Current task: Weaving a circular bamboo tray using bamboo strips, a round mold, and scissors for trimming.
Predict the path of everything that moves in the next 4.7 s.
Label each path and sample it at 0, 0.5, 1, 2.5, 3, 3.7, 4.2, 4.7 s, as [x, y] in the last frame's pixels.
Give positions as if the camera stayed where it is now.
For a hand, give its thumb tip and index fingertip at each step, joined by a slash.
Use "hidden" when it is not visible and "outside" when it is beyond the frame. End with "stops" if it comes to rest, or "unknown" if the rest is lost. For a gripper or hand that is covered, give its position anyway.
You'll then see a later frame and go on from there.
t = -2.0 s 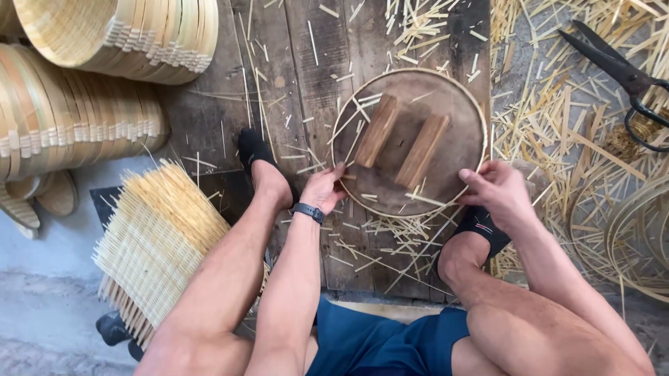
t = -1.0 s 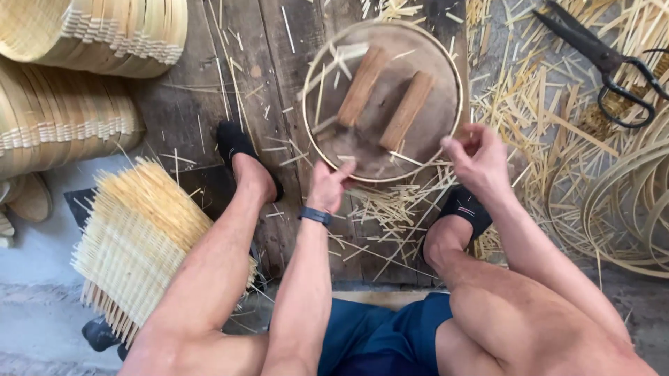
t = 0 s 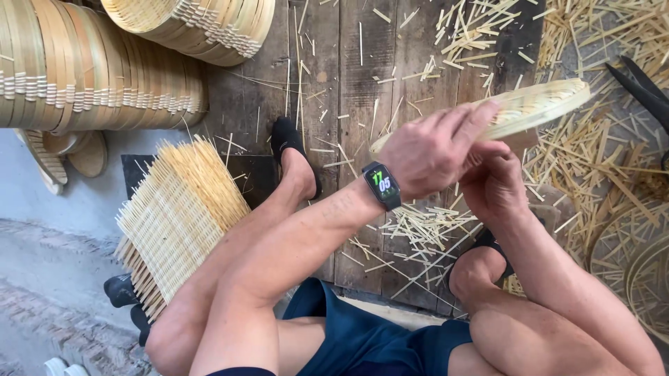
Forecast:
round wooden mold with two handles: [512, 139] [488, 136] [490, 139] hidden hidden hidden hidden [436, 117]
round woven bamboo tray: [486, 117] [480, 110] [480, 112] [433, 113] [435, 115] [430, 123] [426, 120] [401, 81]
left hand: [494, 152]/[497, 94] [456, 142]/[456, 90] [462, 142]/[459, 93] [398, 46]/[395, 41] [360, 168]/[367, 168] [345, 154]/[354, 152] [430, 197]/[420, 158] [358, 158]/[373, 149]
right hand: [489, 145]/[475, 137] [460, 142]/[454, 127] [465, 149]/[460, 132] [490, 204]/[484, 198] [498, 161]/[499, 163] [450, 197]/[463, 207] [480, 200]/[488, 204] [482, 201]/[489, 204]

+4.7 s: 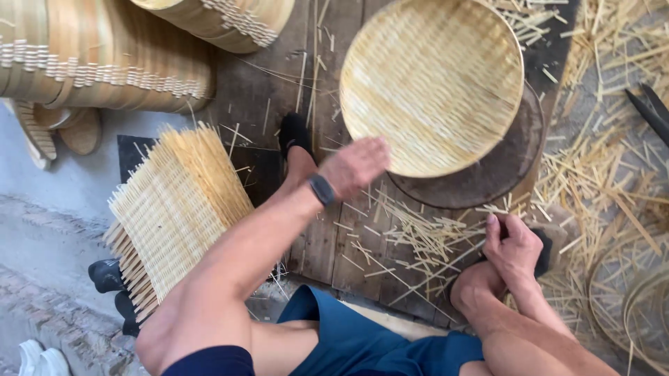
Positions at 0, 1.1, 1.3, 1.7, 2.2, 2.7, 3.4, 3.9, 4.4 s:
round woven bamboo tray: [432, 86] outside outside stops
square woven bamboo mat: [183, 207] [183, 207] [183, 207] [172, 196] [185, 205] [180, 204] [188, 141] [474, 135] [473, 133]
left hand: [373, 159]/[390, 152] outside [246, 96]/[205, 62] [222, 188]/[184, 190] [230, 209]/[207, 213] [256, 197]/[268, 190] [300, 204]/[327, 164] [433, 203]/[440, 180] [383, 132]/[376, 121]
right hand: [491, 216]/[496, 219] [492, 211]/[499, 218] [494, 209]/[501, 216] [489, 207]/[495, 211] [487, 208]/[493, 211] [484, 208]/[489, 210] [504, 206]/[499, 209] [544, 165]/[546, 155] [540, 162]/[547, 153]

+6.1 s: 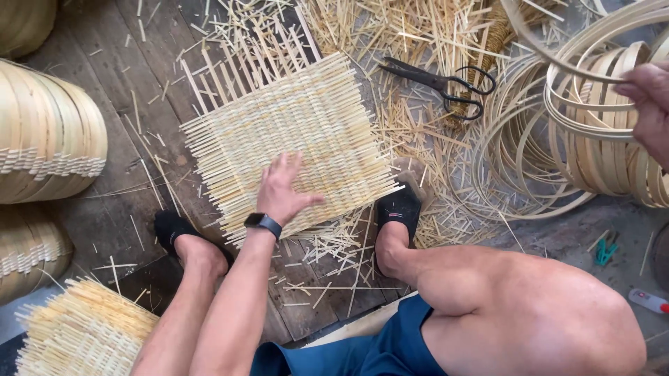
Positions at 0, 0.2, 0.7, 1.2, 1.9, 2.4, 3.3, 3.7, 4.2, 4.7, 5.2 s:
square woven bamboo mat: [290, 146] [281, 158] [281, 158] [281, 158] [281, 158] [281, 158] [281, 158] [281, 158] [281, 158] [281, 158] [290, 144]
bamboo rim hoop: [585, 21] [424, 52] [310, 136] [298, 135] [218, 137] [280, 132] [290, 153] [293, 152] [297, 152] [291, 157] [299, 151]
left hand: [324, 211]/[301, 156] [243, 114]/[238, 82] [190, 150]/[216, 163] [185, 153]/[206, 168] [122, 156]/[149, 145] [207, 178]/[202, 168] [229, 190]/[220, 183] [234, 186]/[230, 181] [240, 187]/[235, 184] [235, 195]/[221, 188] [252, 96]/[252, 95]
right hand: [629, 86]/[629, 92] [614, 31]/[595, 42] [379, 46]/[367, 81] [352, 47]/[347, 74] [265, 154]/[254, 118] [341, 106]/[323, 106] [346, 127]/[347, 124] [347, 131]/[349, 128] [350, 127]/[352, 124] [328, 142]/[337, 121] [282, 211]/[269, 187]

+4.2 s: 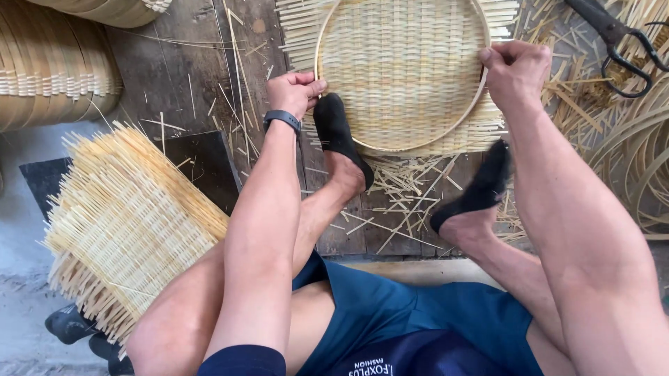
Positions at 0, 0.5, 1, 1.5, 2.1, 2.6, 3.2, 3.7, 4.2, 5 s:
round wooden mold with two handles: hidden hidden hidden hidden hidden hidden hidden hidden [412, 57] [397, 77]
square woven bamboo mat: [400, 68] [400, 68] [411, 50] [396, 63] [399, 67] [390, 80] [387, 39] [390, 60] [403, 70] [393, 82]
bamboo rim hoop: [401, 65] [395, 68] [407, 64] [394, 72] [397, 72] [390, 82] [387, 39] [390, 60] hidden hidden
large black scissors: [609, 31] [609, 31] [609, 31] [609, 31] [609, 31] [609, 31] [609, 31] [609, 31] [609, 31] [584, 42]
left hand: [323, 84]/[317, 79] [316, 91]/[302, 78] outside outside outside outside/[330, 33] [270, 53]/[273, 62] [310, 35]/[318, 49] [293, 48]/[314, 50] [428, 95]/[377, 36]
right hand: [486, 53]/[489, 51] [456, 62]/[481, 39] [366, 129]/[363, 95] outside outside/[453, 9] outside/[446, 12] outside [467, 51]/[479, 58] [543, 16]/[504, 34] [578, 85]/[632, 59]

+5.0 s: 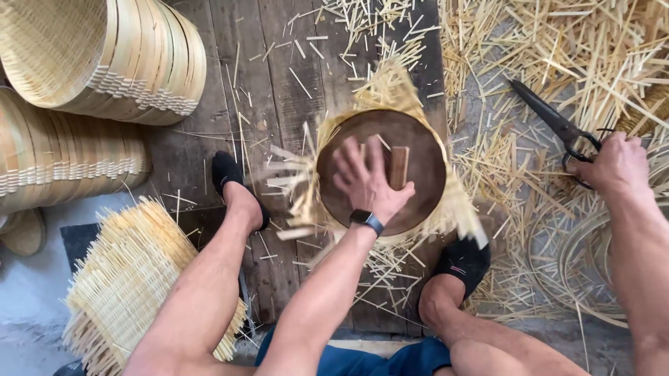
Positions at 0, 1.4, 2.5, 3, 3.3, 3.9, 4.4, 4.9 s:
round wooden mold with two handles: [382, 171] [394, 167] [391, 173] [389, 174] [392, 175] [392, 178] [388, 177] [385, 176]
large black scissors: [567, 132] [468, 137] [486, 146] [476, 143] [455, 131] [467, 138] [466, 141] [488, 146]
left hand: [412, 185]/[362, 140] [416, 186]/[363, 137] [409, 213]/[377, 143] [411, 199]/[362, 146] [410, 204]/[370, 145] [389, 219]/[390, 149] [412, 198]/[388, 140] [407, 205]/[398, 144]
right hand: [568, 169]/[618, 147] [484, 158]/[511, 139] [499, 160]/[519, 163] [484, 161]/[512, 157] [463, 145]/[500, 125] [488, 147]/[506, 135] [496, 148]/[508, 148] [498, 172]/[529, 143]

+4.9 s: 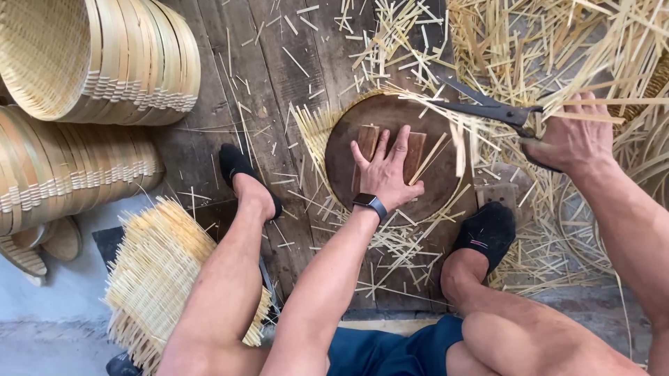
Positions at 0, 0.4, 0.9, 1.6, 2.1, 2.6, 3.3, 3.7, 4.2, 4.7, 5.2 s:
large black scissors: [510, 116] [513, 131] [524, 133] [499, 109] [490, 114] [491, 115] [456, 105] [455, 106] [471, 110] [507, 101] [621, 70]
left hand: [420, 188]/[404, 126] [420, 189]/[404, 127] [420, 196]/[408, 129] [406, 197]/[417, 139] [393, 200]/[410, 163] [388, 199]/[411, 180] [376, 208]/[396, 198] [429, 180]/[372, 134] [417, 201]/[390, 136] [403, 216]/[406, 148] [389, 99]/[383, 92]
right hand: [523, 143]/[559, 107] [522, 154]/[561, 135] [527, 161]/[576, 124] [510, 130]/[551, 110] [508, 133]/[537, 113] [502, 126]/[537, 118] [497, 110]/[489, 84] [511, 112]/[509, 92] [498, 117]/[520, 110] [525, 118]/[552, 129] [630, 117]/outside

